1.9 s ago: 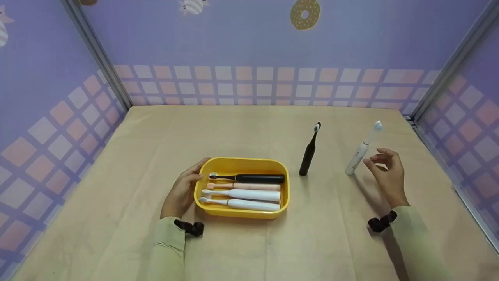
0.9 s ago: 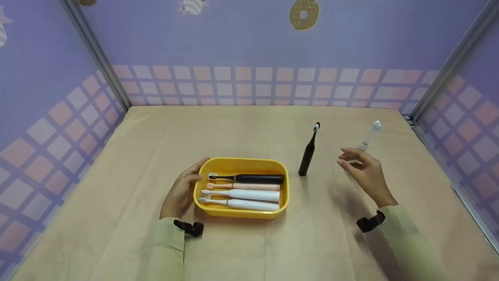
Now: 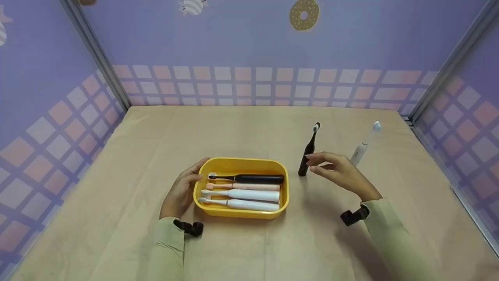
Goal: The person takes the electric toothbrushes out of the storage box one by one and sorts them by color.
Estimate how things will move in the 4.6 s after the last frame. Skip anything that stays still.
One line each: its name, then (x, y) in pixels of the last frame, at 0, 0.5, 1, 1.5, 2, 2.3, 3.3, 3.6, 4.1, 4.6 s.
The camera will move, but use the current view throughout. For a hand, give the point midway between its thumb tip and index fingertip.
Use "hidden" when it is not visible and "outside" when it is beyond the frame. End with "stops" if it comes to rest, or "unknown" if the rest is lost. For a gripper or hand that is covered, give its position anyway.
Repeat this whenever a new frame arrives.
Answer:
right hand: (306, 160) (290, 165) (272, 177) (259, 185) (254, 188) (250, 188) (248, 191) stops

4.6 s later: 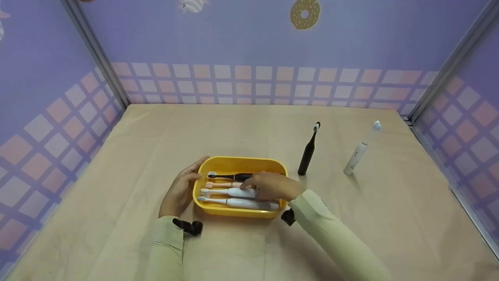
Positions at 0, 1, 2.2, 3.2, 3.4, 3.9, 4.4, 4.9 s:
white electric toothbrush: (242, 193) (242, 192) (242, 189) (247, 180) (251, 177) (266, 166) (282, 161) (298, 158)
right hand: (246, 190) (245, 189) (248, 187) (257, 180) (260, 178) (272, 169) (285, 165) (300, 162)

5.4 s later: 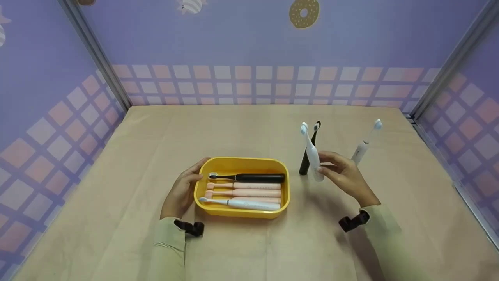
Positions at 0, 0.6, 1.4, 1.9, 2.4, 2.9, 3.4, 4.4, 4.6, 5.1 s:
white electric toothbrush: (313, 155) (333, 151) (352, 152) (362, 154) (369, 154) (373, 154) stops
right hand: (314, 159) (332, 157) (348, 157) (357, 158) (363, 159) stops

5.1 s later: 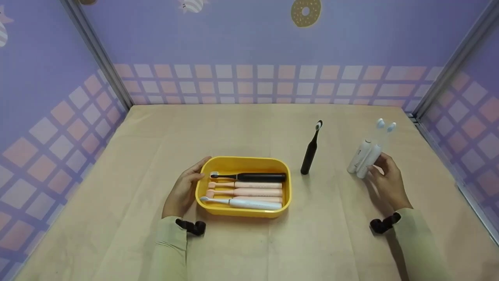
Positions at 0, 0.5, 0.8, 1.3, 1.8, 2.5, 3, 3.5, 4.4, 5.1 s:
right hand: (367, 156) (368, 156) (375, 154) (386, 151) (384, 149) (358, 150) (328, 150) (304, 151) (274, 156) (265, 160)

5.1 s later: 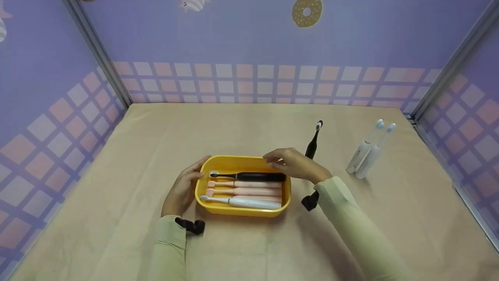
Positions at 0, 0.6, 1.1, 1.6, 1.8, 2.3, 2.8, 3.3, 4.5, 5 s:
right hand: (264, 159) (256, 161) (256, 167) (260, 172) (260, 173) (260, 174) (260, 178) (261, 177) (259, 176) (258, 173)

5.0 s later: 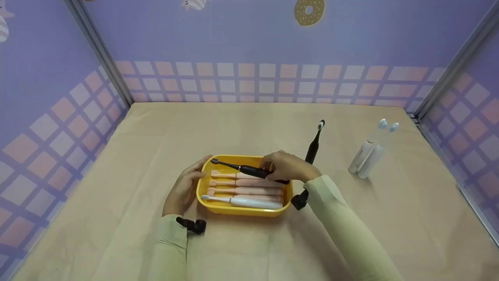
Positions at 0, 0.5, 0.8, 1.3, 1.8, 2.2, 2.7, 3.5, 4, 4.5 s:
black electric toothbrush: (253, 171) (253, 167) (254, 166) (258, 162) (270, 159) (281, 157) (294, 157) (312, 154) (320, 152) (325, 150)
right hand: (260, 173) (261, 169) (261, 168) (267, 166) (276, 165) (283, 162) (294, 162) (309, 160) (315, 157) (319, 155)

